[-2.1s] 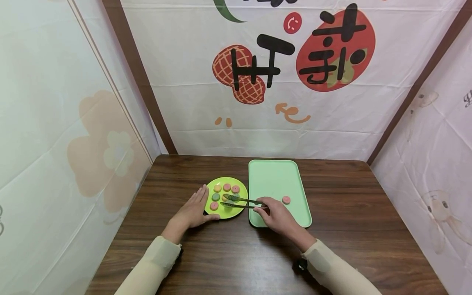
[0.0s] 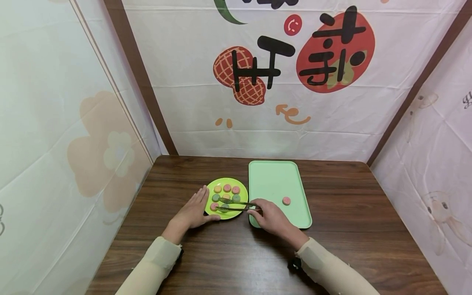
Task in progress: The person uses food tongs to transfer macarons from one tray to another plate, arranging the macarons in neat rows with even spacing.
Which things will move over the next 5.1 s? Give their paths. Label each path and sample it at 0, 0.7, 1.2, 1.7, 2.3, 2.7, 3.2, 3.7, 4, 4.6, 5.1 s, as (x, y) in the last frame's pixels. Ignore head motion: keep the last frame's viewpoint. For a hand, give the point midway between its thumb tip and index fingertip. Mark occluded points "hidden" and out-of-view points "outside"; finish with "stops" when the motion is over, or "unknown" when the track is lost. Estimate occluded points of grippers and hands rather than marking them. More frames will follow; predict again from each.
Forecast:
metal food tongs: (240, 206) (245, 205) (254, 201) (264, 198) (275, 197) (282, 197) (290, 197) (298, 199) (301, 200) (304, 203) (303, 203)
right hand: (238, 209) (245, 207) (254, 205) (263, 203) (274, 202) (282, 202) (290, 204) (297, 205) (299, 207) stops

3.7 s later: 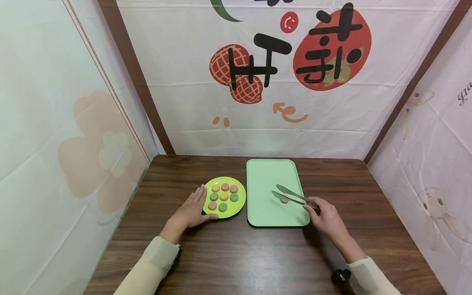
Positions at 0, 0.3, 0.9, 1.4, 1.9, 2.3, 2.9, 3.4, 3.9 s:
metal food tongs: (296, 197) (298, 198) (301, 201) (301, 201) (297, 200) (292, 198) (283, 198) (275, 198) (269, 200)
pink macaron: (284, 199) (284, 199) (284, 199) (285, 198) (282, 196) (277, 194) (267, 194) (259, 195) (252, 196)
right hand: (294, 203) (297, 205) (300, 207) (300, 207) (296, 207) (291, 205) (282, 204) (275, 205) (269, 205)

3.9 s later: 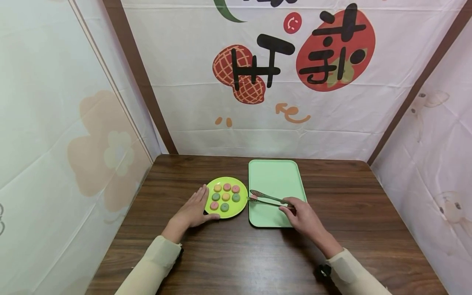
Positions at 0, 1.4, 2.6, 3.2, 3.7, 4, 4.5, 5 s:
metal food tongs: (271, 200) (255, 204) (251, 205) (252, 205) (252, 205) (252, 205) (252, 205) (257, 202)
pink macaron: (254, 197) (238, 202) (235, 204) stops
right hand: (271, 206) (254, 207) (251, 208) (251, 207) (251, 207) (251, 207) (251, 208) (257, 205)

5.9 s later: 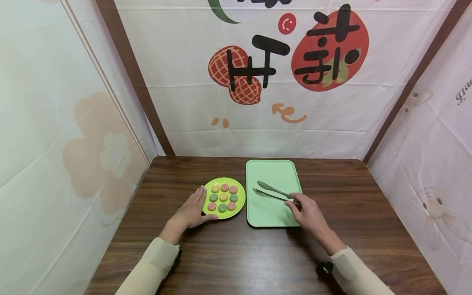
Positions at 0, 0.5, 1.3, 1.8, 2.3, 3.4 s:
metal food tongs: (277, 193) (287, 192) (305, 187) (315, 185) (322, 186) (318, 188)
right hand: (276, 200) (287, 198) (304, 195) (314, 191) (320, 191) (315, 196)

